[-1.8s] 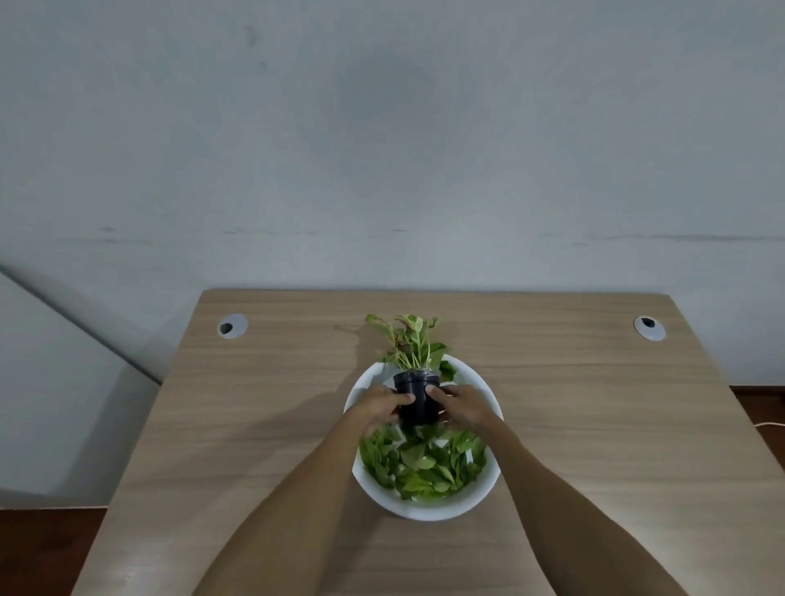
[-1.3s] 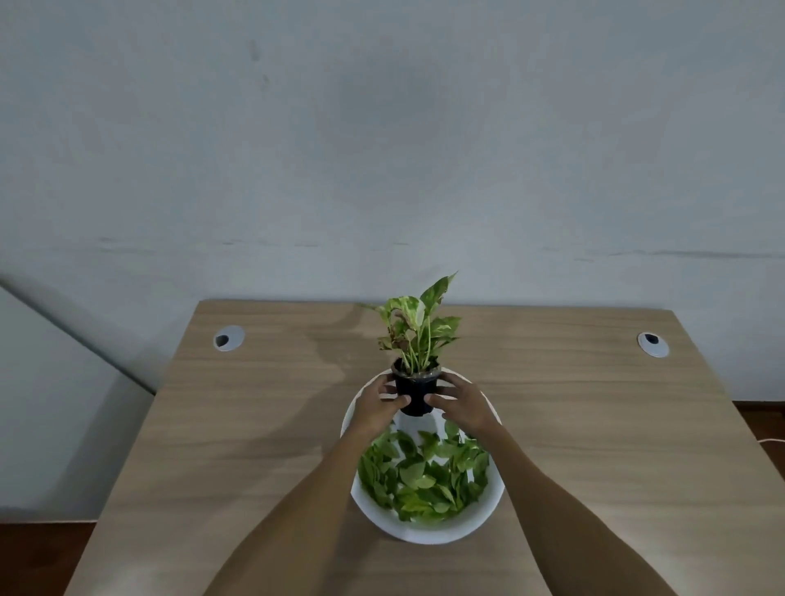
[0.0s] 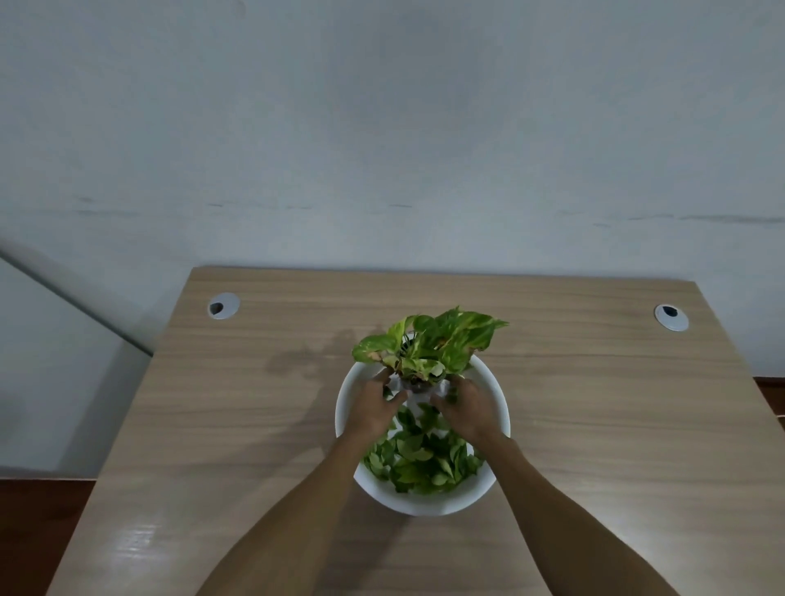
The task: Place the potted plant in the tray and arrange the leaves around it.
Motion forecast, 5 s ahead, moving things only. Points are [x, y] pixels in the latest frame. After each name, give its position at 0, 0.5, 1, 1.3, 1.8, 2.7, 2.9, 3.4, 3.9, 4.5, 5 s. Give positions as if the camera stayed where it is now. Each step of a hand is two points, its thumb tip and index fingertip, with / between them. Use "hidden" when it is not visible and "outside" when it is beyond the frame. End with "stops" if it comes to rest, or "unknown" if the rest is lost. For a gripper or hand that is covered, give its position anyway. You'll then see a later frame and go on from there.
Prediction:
potted plant in black pot: [422, 356] [418, 360] [420, 374] stops
large bunch of loose green leaves: [422, 457] [422, 457] [422, 457] [420, 452] [419, 453] [404, 456] [420, 459] [411, 460] [401, 456] [417, 461] [410, 451]
left hand: [407, 389]/[400, 368] [406, 396]/[405, 378] [398, 396]/[407, 389] [382, 407]/[382, 380] [390, 435]/[387, 423] [388, 461]/[385, 439] [391, 459]/[389, 425] [393, 450]/[387, 472] [389, 433]/[376, 455] [407, 451]/[406, 438] [390, 455]/[384, 445]
right hand: [432, 394]/[437, 382] [428, 398]/[435, 391] [443, 398]/[444, 390] [451, 413]/[452, 384] [454, 449]/[448, 427] [422, 463]/[412, 445] [452, 435]/[451, 412] [411, 482]/[417, 462] [386, 477]/[406, 452] [418, 475]/[419, 449] [399, 466]/[432, 436]

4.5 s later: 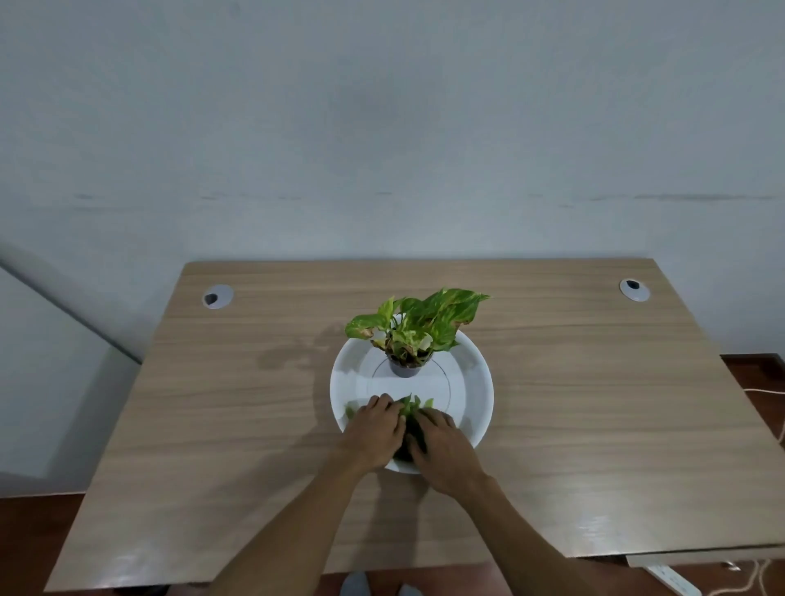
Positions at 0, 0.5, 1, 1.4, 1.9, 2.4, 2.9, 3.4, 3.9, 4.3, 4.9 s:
large bunch of loose green leaves: [410, 426] [403, 417] [398, 423] [391, 427] [398, 426] [389, 438] [388, 441] [399, 446] [394, 453] [388, 450] [393, 428]
left hand: [401, 413]/[399, 404] [385, 418]/[379, 412] [388, 412]/[384, 429] [377, 432]/[377, 408] [391, 456]/[394, 417] [375, 442]/[384, 419] [381, 438]/[382, 404] [392, 480]/[387, 431] [381, 428]/[375, 435] [387, 432]/[389, 435] [387, 408]/[391, 406]
right hand: [412, 434]/[412, 413] [394, 427]/[423, 400] [380, 437]/[393, 420] [394, 436]/[395, 426] [395, 443]/[409, 400] [398, 447]/[390, 428] [391, 445]/[398, 434] [410, 458]/[411, 424] [409, 432]/[400, 448] [395, 439]/[393, 431] [398, 413]/[397, 404]

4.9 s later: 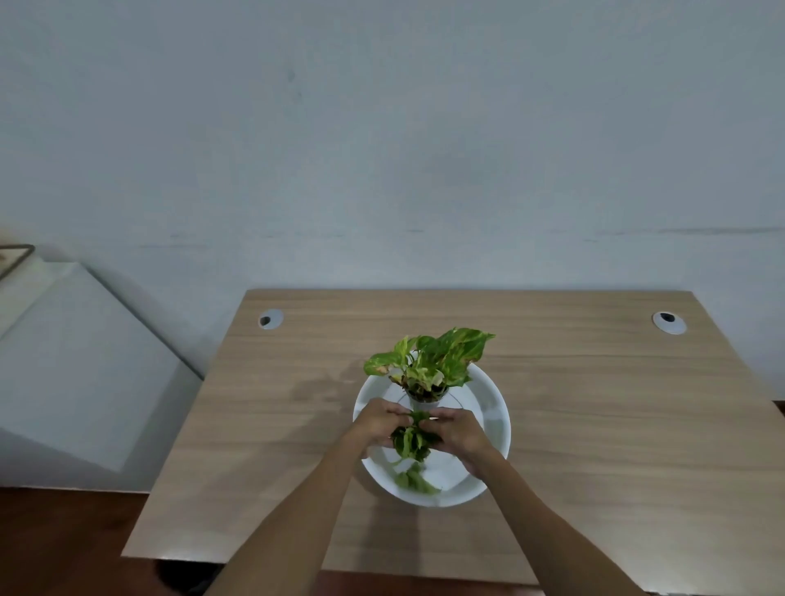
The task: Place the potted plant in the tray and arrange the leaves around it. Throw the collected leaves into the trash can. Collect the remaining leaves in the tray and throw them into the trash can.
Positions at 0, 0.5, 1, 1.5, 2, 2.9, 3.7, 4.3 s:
large bunch of loose green leaves: [413, 440] [405, 435] [359, 421] [243, 447] [124, 509] [214, 540] stops
left hand: [409, 421]/[413, 420] [397, 420]/[403, 419] [338, 411]/[343, 413] [173, 448]/[178, 455] [29, 519]/[37, 510] [156, 538]/[167, 524] [89, 560]/[105, 548] [14, 543]/[40, 533]
right hand: [419, 426]/[419, 418] [408, 425]/[407, 416] [350, 413]/[353, 406] [187, 454]/[194, 446] [38, 516]/[47, 505] [164, 539]/[168, 526] [110, 554]/[124, 537] [31, 540]/[53, 521]

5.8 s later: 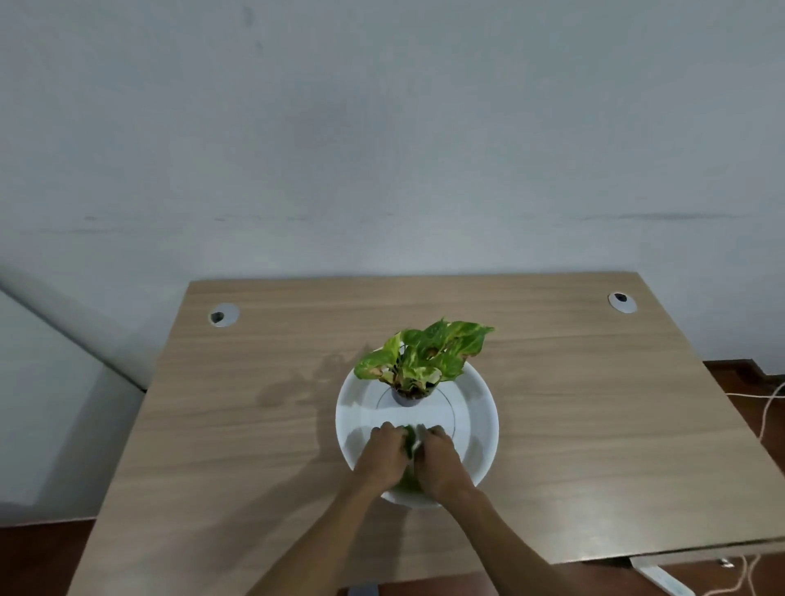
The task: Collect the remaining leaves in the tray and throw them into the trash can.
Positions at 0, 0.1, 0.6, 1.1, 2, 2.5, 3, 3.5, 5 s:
small handful of green leaves: [410, 463] [409, 464] [404, 470] [401, 476] [399, 480] [398, 461] [350, 460] [353, 447] [364, 444]
left hand: [400, 441]/[407, 442] [390, 435]/[406, 432] [375, 439]/[387, 451] [382, 441]/[394, 432] [348, 422]/[369, 424] [354, 417]/[377, 421] [353, 427]/[370, 412] [349, 418]/[364, 408] [358, 417]/[373, 404]
right hand: [422, 452]/[416, 437] [422, 449]/[410, 441] [404, 473]/[393, 458] [417, 481]/[401, 456] [412, 476]/[394, 470] [401, 446]/[384, 443] [356, 446]/[341, 437] [409, 427]/[400, 417] [371, 435]/[367, 429]

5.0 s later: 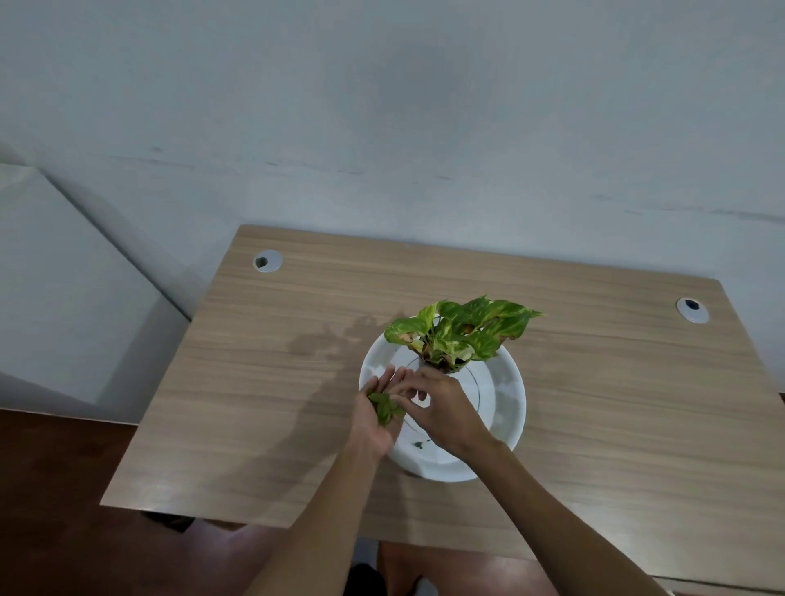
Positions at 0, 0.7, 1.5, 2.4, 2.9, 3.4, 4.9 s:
small handful of green leaves: [384, 407] [378, 401] [382, 402] [373, 397] [364, 404] [377, 406] [283, 496]
left hand: [382, 381]/[399, 371] [373, 378]/[384, 364] [377, 377]/[394, 367] [371, 370]/[387, 360] [362, 377]/[380, 369] [378, 377]/[396, 367] [275, 470]/[291, 446]
right hand: [392, 400]/[389, 394] [426, 435]/[419, 426] [423, 421]/[420, 420] [443, 438]/[435, 422] [435, 429]/[435, 440] [398, 394]/[397, 396] [340, 460]/[335, 453]

